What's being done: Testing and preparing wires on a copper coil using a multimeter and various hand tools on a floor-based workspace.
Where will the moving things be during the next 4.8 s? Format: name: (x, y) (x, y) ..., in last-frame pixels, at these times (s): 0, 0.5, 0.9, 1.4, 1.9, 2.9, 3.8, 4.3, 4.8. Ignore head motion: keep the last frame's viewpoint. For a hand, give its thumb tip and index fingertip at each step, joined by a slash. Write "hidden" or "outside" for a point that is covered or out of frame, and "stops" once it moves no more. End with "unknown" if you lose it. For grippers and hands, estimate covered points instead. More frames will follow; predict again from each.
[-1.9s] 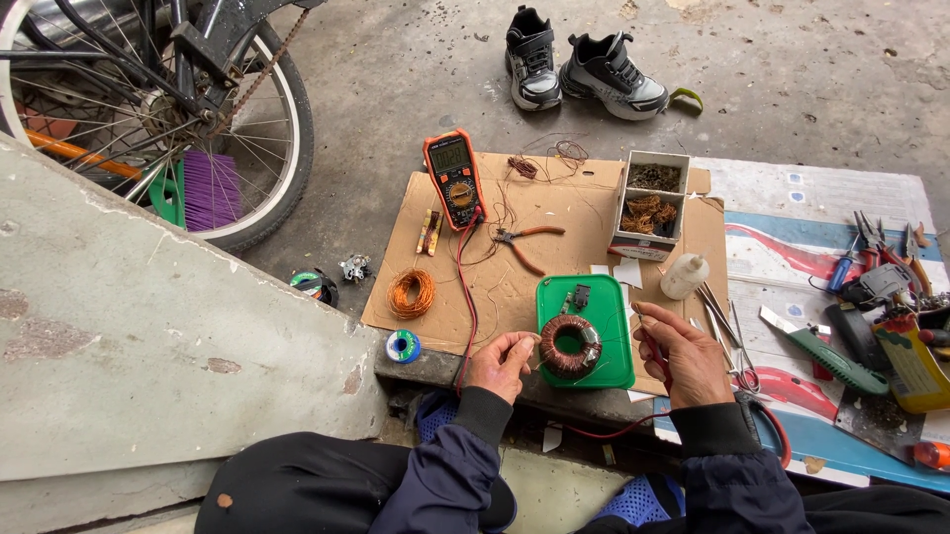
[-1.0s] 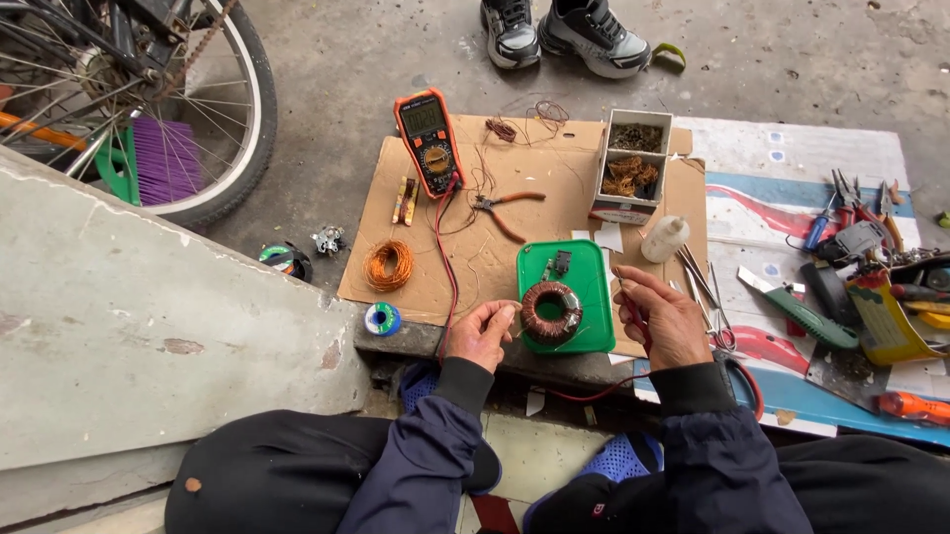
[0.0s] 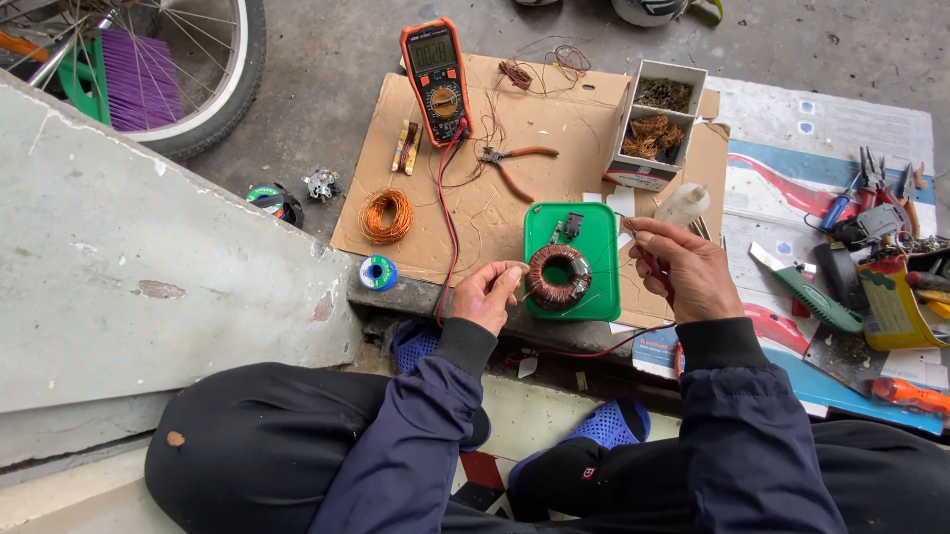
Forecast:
red multimeter probe: (656, 268) (653, 265) (651, 265) (650, 263) (619, 313) (623, 289) (637, 291) (633, 285) (624, 308)
black multimeter probe: hidden hidden hidden hidden (488, 282) (544, 308) (522, 264) stops
left hand: (516, 273)/(521, 270) (516, 273)/(520, 271) (515, 274)/(520, 271) (516, 270)/(519, 267) (518, 265)/(521, 262) (560, 289)/(561, 283) (540, 255)/(541, 257) stops
right hand: (644, 237)/(639, 220) (644, 237)/(639, 218) (643, 236)/(637, 217) (646, 232)/(642, 208) (602, 286)/(603, 268) (598, 281)/(602, 271) (609, 282)/(610, 272) (599, 274)/(605, 259) (588, 290)/(592, 278)

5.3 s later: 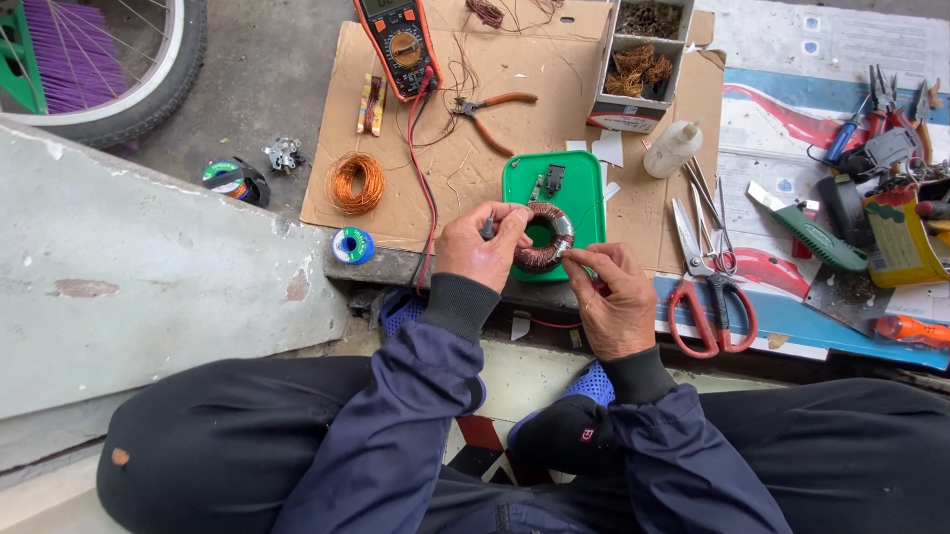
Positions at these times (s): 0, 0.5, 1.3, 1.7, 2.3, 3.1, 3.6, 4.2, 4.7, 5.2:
red multimeter probe: (600, 285) (623, 283) (617, 378) (488, 464) (535, 285) (521, 270) (535, 263) (541, 273) (506, 335) (516, 333)
black multimeter probe: (488, 228) (502, 300) (489, 326) (463, 329) (477, 283) (456, 273) (456, 255) (465, 255) (459, 273) (453, 292)
left hand: (525, 216)/(529, 223) (533, 279)/(534, 285) (524, 309)/(512, 295) (438, 289)/(461, 278) (503, 273)/(491, 256) (482, 253)/(487, 258) (487, 240)/(486, 247) (490, 235)/(493, 246) (455, 244)/(475, 248) (480, 274)/(484, 265)
right hand: (566, 262)/(565, 252) (597, 259)/(595, 251) (607, 334)/(615, 301) (498, 438)/(487, 441) (520, 290)/(515, 268) (510, 274)/(506, 252) (521, 262)/(523, 233) (527, 273)/(528, 243) (507, 353)/(504, 307) (518, 342)/(510, 314)

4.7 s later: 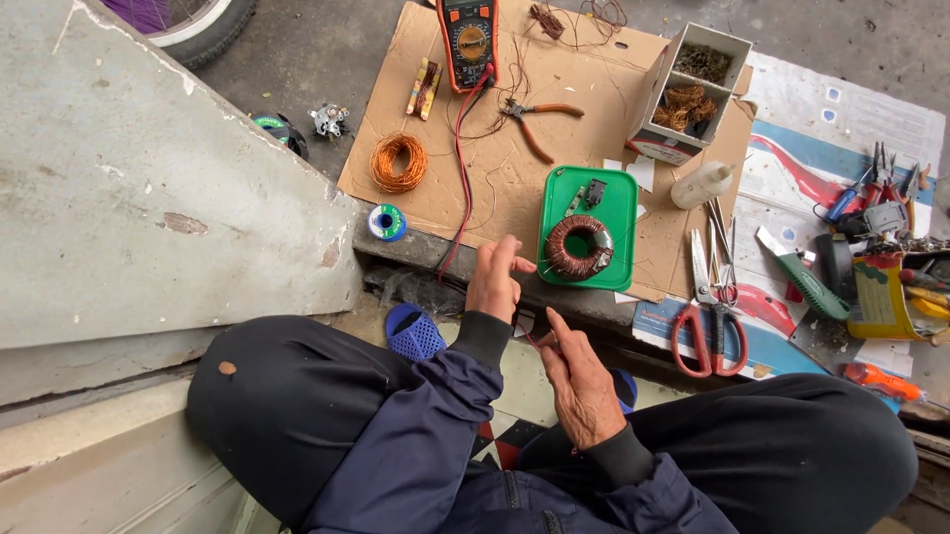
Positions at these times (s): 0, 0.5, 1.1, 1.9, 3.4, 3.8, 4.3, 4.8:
red multimeter probe: (546, 340) (553, 339) (554, 335) hidden (578, 323) (575, 327) (578, 350) (577, 344)
black multimeter probe: (500, 274) (494, 292) (504, 285) (506, 283) (503, 281) (503, 280) (511, 291) (507, 290)
left hand: (507, 246)/(518, 251) (525, 278)/(526, 270) (537, 272)/(537, 262) (535, 268)/(538, 260) (529, 268)/(530, 260) (531, 267)/(532, 260) (533, 281)/(541, 272) (530, 279)/(538, 272)
right hand: (545, 357)/(546, 312) (555, 348)/(548, 320) (554, 348)/(549, 318) (570, 341)/(559, 315) (586, 281)/(563, 253) (581, 287)/(560, 260) (585, 311)/(566, 285) (584, 312)/(565, 285)

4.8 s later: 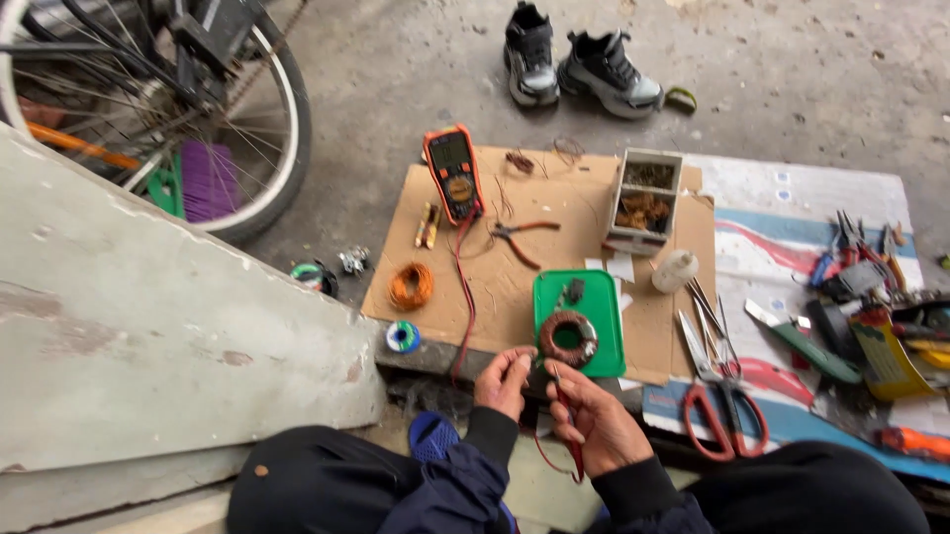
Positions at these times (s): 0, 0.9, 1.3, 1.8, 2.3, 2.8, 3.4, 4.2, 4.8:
red multimeter probe: (567, 417) (578, 411) (577, 407) (575, 402) (587, 380) (581, 357) (564, 399) (643, 385) (641, 383)
left hand: (524, 361)/(531, 353) (523, 353)/(526, 349) (521, 353)/(524, 348) (524, 349)/(528, 345) (520, 343)/(526, 339) (519, 340)/(527, 337) (521, 346)/(529, 341) stops
right hand: (567, 384)/(549, 362) (574, 375)/(558, 352) (574, 378)/(558, 355) (571, 371)/(555, 349) (588, 352)/(570, 331) (584, 322)/(571, 301) (564, 364)/(542, 357) (630, 350)/(634, 322) (632, 334)/(628, 318)

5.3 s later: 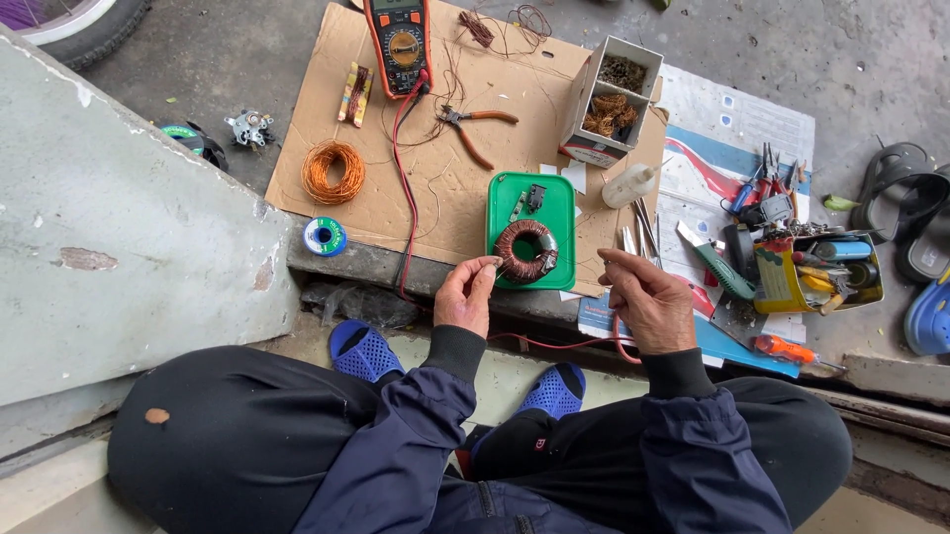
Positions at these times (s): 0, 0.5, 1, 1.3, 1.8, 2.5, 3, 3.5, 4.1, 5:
red multimeter probe: (616, 313) (616, 315) (615, 316) (614, 312) (609, 317) (606, 311) (605, 311) (606, 311) (607, 308) (623, 292)

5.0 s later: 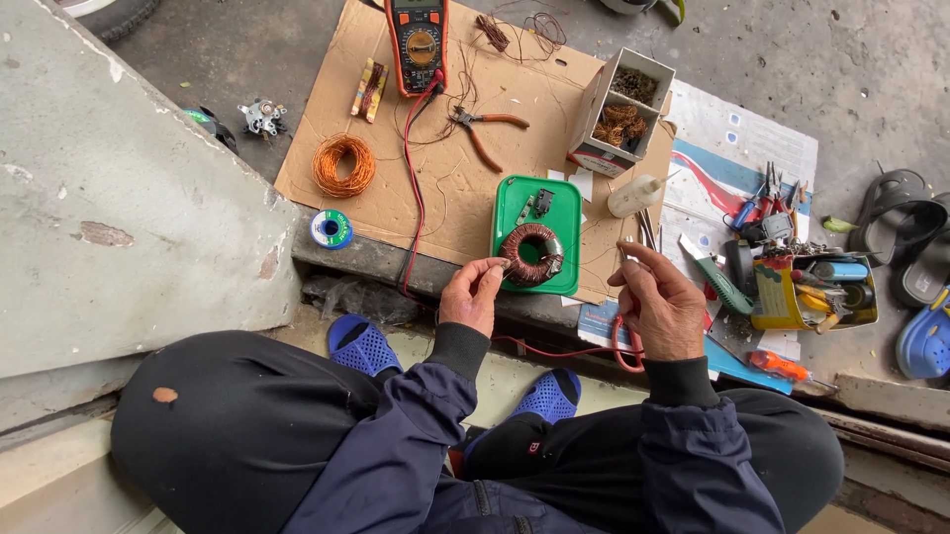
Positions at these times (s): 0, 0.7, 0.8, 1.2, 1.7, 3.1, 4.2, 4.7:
red multimeter probe: (629, 300) (632, 301) (633, 298) (632, 290) (626, 316) (638, 321) (615, 328) (616, 327)
right hand: (631, 265)/(626, 245) (633, 266)/(627, 246) (635, 265)/(628, 247) (640, 267)/(628, 248) (635, 279)/(624, 260) (647, 298)/(644, 278) (598, 312)/(608, 297) (599, 318)/(612, 298)

